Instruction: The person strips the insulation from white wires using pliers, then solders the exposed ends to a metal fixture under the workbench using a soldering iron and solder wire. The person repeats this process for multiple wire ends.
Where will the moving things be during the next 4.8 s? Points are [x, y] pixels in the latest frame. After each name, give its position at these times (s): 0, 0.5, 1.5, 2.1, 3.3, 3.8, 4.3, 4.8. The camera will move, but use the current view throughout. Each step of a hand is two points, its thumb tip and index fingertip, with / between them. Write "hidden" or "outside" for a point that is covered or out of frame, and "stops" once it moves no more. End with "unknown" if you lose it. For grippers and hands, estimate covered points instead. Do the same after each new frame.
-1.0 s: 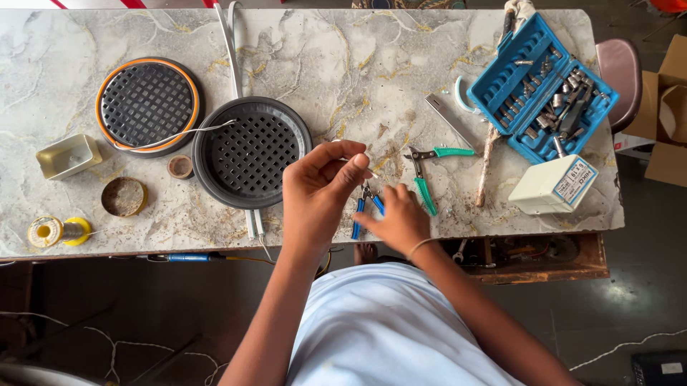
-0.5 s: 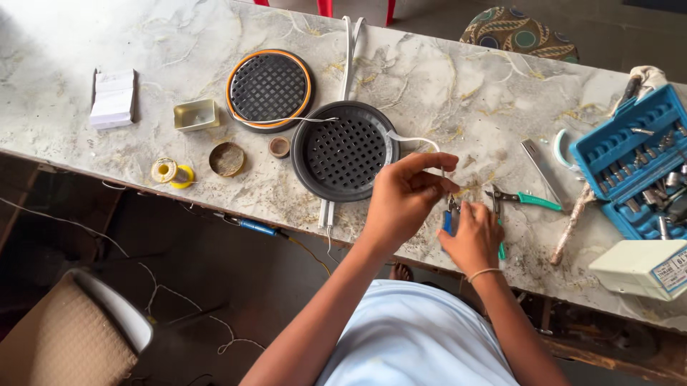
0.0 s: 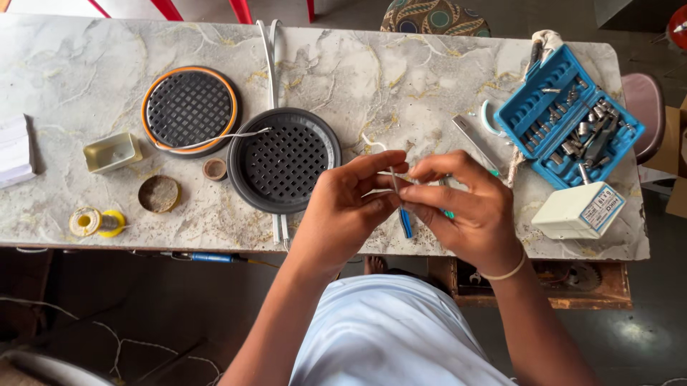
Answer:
short white wire: [393, 177] [409, 200] [420, 200] hidden hidden hidden [423, 208] [424, 202]
left hand: [397, 201]/[404, 159] [404, 191]/[400, 173] [410, 204]/[408, 199] [413, 203]/[407, 202] [409, 211]/[407, 200] [417, 225]/[408, 208] [404, 216]/[406, 200] [417, 227]/[411, 213]
right hand: [400, 201]/[402, 188] [428, 194]/[431, 193] [427, 206]/[438, 195] [425, 206]/[434, 202] [427, 202]/[435, 196] [427, 212]/[441, 206] [444, 213]/[457, 205] [427, 213]/[443, 205]

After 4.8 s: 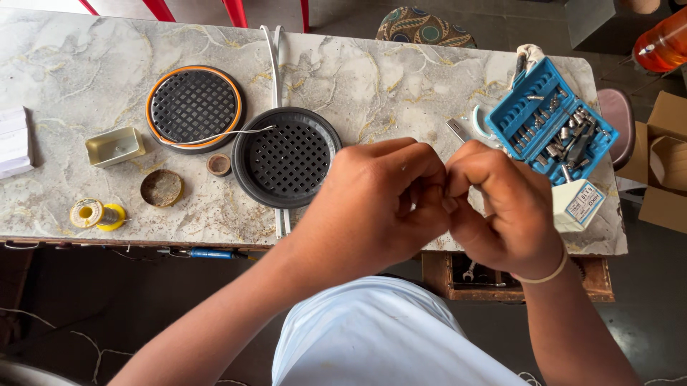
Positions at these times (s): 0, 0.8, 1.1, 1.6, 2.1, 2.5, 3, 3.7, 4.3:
short white wire: [440, 182] [440, 176] [426, 169] [388, 170] [388, 180] [381, 186] [382, 177] [396, 170] [403, 172]
green-handled wire stripper pliers: [458, 204] [458, 204] [458, 204] [458, 204] [485, 181] [454, 196] [476, 185] [496, 193] [477, 184]
left hand: [435, 204]/[430, 190] [400, 161]/[410, 153] [433, 182]/[441, 168] [386, 175]/[390, 183] [394, 181]/[399, 187] [385, 190]/[391, 191] [388, 180]/[396, 178] [416, 170]/[416, 173] [425, 173]/[424, 177]
right hand: [442, 193]/[457, 185] [483, 184]/[492, 180] [453, 170]/[456, 170] [458, 186]/[465, 170] [445, 229]/[461, 167] [441, 199]/[449, 170] [449, 170]/[460, 171] [424, 207]/[440, 158] [428, 193]/[448, 151]

